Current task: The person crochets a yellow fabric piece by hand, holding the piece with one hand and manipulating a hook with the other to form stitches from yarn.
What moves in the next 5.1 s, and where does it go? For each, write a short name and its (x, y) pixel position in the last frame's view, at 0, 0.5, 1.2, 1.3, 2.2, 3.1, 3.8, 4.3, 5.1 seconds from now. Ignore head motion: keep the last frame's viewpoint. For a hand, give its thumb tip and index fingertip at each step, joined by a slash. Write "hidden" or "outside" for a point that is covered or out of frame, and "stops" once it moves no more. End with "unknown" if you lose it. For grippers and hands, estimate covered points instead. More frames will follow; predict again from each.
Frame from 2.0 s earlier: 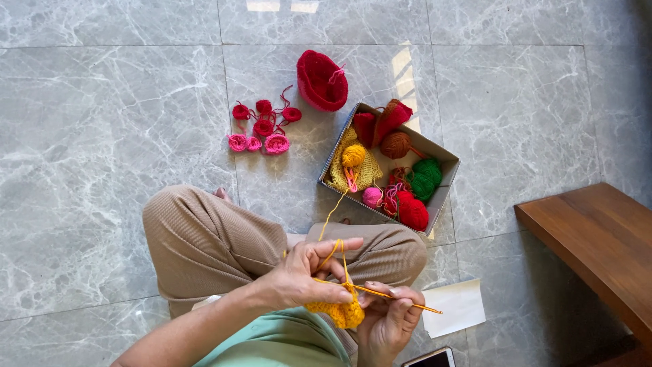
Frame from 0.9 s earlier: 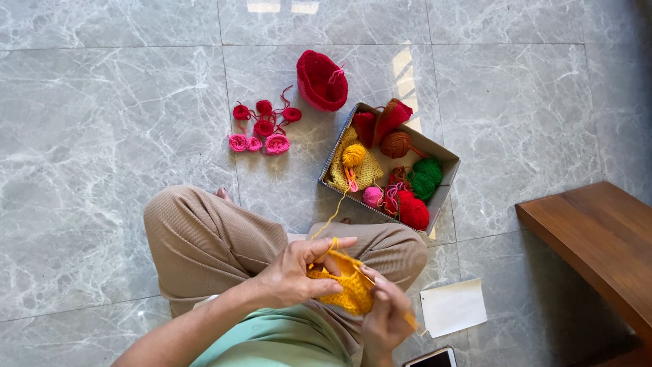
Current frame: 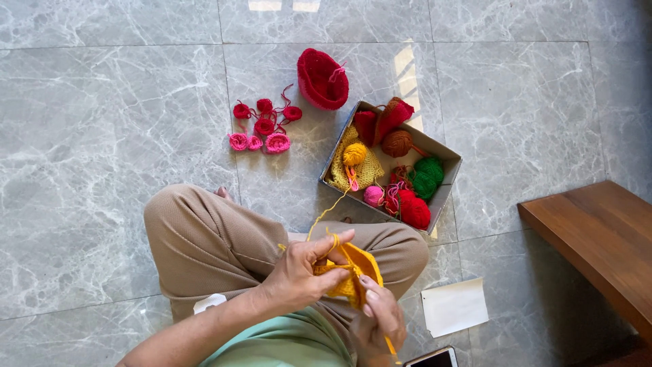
yellow crocheted fabric piece: (351, 275) (345, 293) (352, 270) (347, 278) (345, 275) (324, 302) (319, 318) (337, 277) (317, 331)
orange crochet hook: (375, 310) (400, 300) (369, 301) (369, 293) (376, 300) (390, 312) (388, 311) (384, 288) (387, 326)
left hand: (341, 276)/(353, 234) (337, 283)/(354, 254) (354, 287)/(348, 223) (352, 288)/(347, 222) (354, 292)/(354, 228) (328, 291)/(353, 251) (323, 306)/(360, 266) (345, 299)/(361, 237) (314, 317)/(365, 273)
right hand: (368, 301)/(373, 297) (410, 308)/(401, 298) (362, 290)/(363, 289) (366, 294)/(366, 292) (367, 287)/(369, 285) (396, 320)/(390, 306) (393, 322)/(387, 307) (398, 292)/(385, 283) (393, 338)/(385, 322)

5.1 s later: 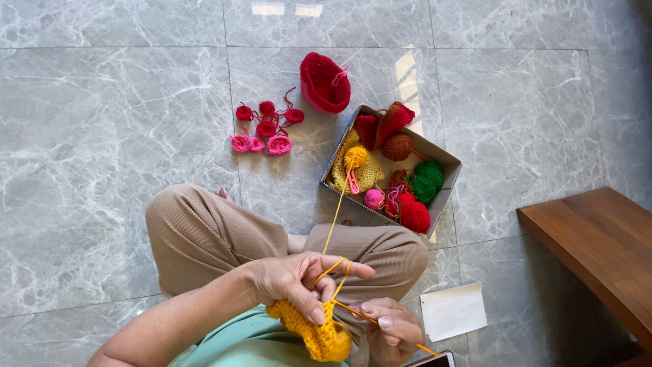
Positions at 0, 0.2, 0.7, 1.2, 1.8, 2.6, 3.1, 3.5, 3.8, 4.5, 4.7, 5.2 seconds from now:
yellow crocheted fabric piece: (318, 332) (318, 316) (346, 288) (347, 294) (335, 301) (323, 326) (347, 280) (337, 269) (346, 289) (339, 297) (345, 281) (331, 292)
orange crochet hook: (387, 328) (387, 308) (384, 277) (384, 287) (391, 289) (390, 314) (387, 276) (370, 286) (379, 287) (391, 291) (374, 307) (390, 314)
left hand: (314, 318)/(366, 274) (317, 306)/(362, 273) (350, 287)/(359, 234) (348, 285)/(357, 230) (342, 287)/(360, 239) (322, 307)/(365, 277) (347, 279)/(351, 223) (347, 282)/(343, 222) (343, 294)/(352, 225) (324, 292)/(350, 245) (328, 278)/(347, 238) (334, 285)/(348, 233)
right hand: (393, 340)/(385, 324) (399, 310)/(391, 303) (398, 282)/(388, 274) (392, 291)/(383, 281) (406, 296)/(395, 284) (402, 322)/(392, 318) (397, 282)/(387, 270) (364, 285)/(365, 279) (389, 298)/(385, 286) (398, 293)/(387, 286) (367, 303)/(367, 294) (392, 319)/(386, 305)

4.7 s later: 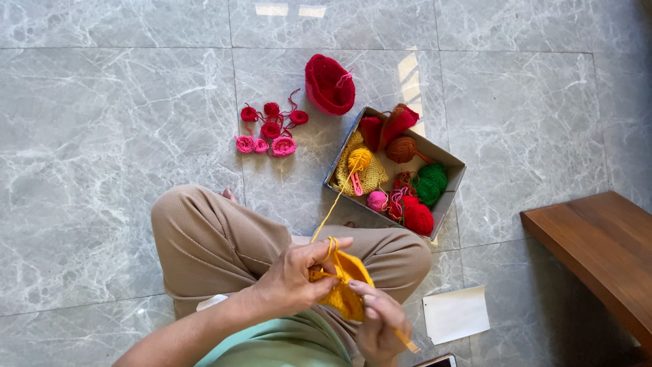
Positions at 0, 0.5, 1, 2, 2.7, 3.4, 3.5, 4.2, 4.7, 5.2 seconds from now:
yellow crocheted fabric piece: (348, 285) (334, 296) (347, 290) (351, 286) (341, 298) (335, 308) (327, 309) (349, 299) stops
orange crochet hook: (377, 312) (393, 319) (376, 306) (382, 298) (392, 316) (394, 301) (392, 307) (388, 289) (387, 299) (397, 302)
left hand: (331, 281)/(350, 242) (337, 289)/(351, 237) (349, 290)/(354, 234) (351, 288)/(354, 235) (339, 289)/(350, 229) (339, 297)/(357, 239) (335, 298)/(359, 249) (337, 298)/(357, 238) (338, 294)/(355, 242) (337, 284)/(352, 246)
right hand: (369, 308)/(370, 299) (395, 324)/(389, 310) (374, 306)/(376, 298) (379, 296)/(378, 290) (388, 315)/(388, 305) (404, 309)/(394, 296) (401, 312)/(394, 302) (399, 295)/(388, 284) (399, 309)/(391, 294) (411, 306)/(396, 296)

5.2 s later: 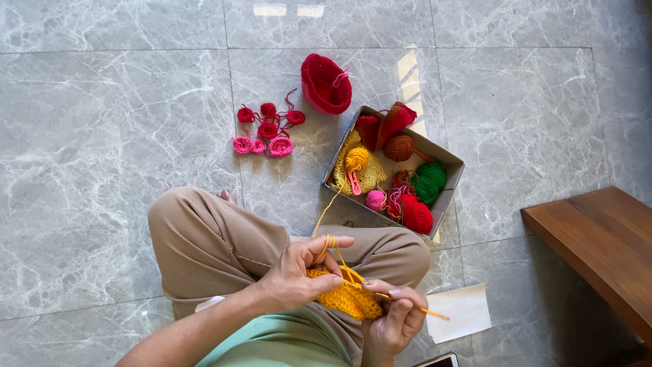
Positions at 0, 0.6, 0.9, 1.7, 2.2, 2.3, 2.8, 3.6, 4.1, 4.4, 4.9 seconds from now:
yellow crocheted fabric piece: (346, 296) (337, 295) (350, 288) (353, 299) (351, 301) (352, 297) (351, 298) (338, 309) (341, 295) (350, 292) (350, 292)
orange crochet hook: (397, 301) (394, 322) (388, 303) (397, 314) (382, 297) (383, 300) (387, 309) (400, 308) (388, 286) (390, 283) (388, 291)
left hand: (336, 283)/(351, 245) (341, 287)/(354, 240) (345, 286)/(358, 246) (344, 292)/(362, 254) (349, 296)/(362, 249) (351, 294)/(360, 239) (352, 294)/(356, 233) (343, 298)/(360, 248) (341, 287)/(358, 247) (340, 297)/(360, 252) (342, 285)/(358, 241)
right hand: (411, 305)/(396, 295) (391, 328)/(389, 312) (395, 308)/(389, 296) (398, 316)/(399, 305) (390, 301)/(383, 292) (385, 305)/(383, 295) (384, 309)/(383, 299) (412, 316)/(402, 303) (408, 289)/(393, 282) (402, 286)/(390, 277) (393, 297)/(392, 288)

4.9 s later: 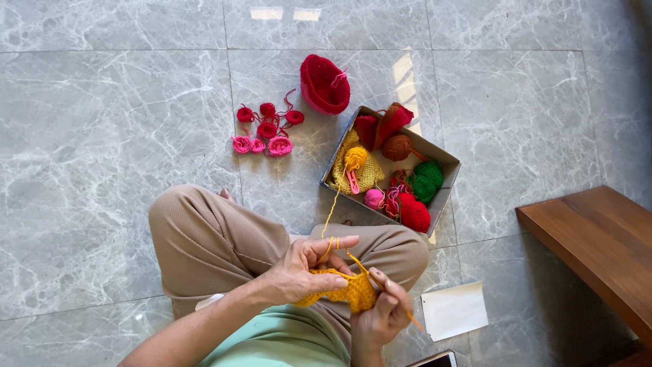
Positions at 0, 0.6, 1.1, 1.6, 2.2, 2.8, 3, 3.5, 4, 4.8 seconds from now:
yellow crocheted fabric piece: (348, 292) (344, 292) (341, 292) (352, 293) (350, 290) (358, 297) (341, 284) (343, 291) (351, 281) (333, 291)
orange crochet hook: (386, 291) (388, 300) (391, 309) (383, 292) (407, 306) (388, 308) (369, 295) (393, 316) (384, 296) (392, 306)
left hand: (340, 285)/(356, 241) (331, 282)/(350, 254) (336, 280)/(351, 248) (348, 291)/(366, 247) (327, 235)/(315, 241) (358, 287)/(336, 205) (352, 282)/(332, 206) (341, 284)/(342, 207) (355, 288)/(350, 219) (333, 283)/(351, 226)
right hand: (391, 296)/(389, 287) (392, 301)/(386, 295) (390, 315)/(390, 304) (392, 300)/(384, 285) (420, 312)/(407, 301) (392, 318)/(391, 306) (362, 288)/(363, 283) (392, 316)/(392, 307) (381, 293)/(381, 286) (397, 313)/(394, 299)

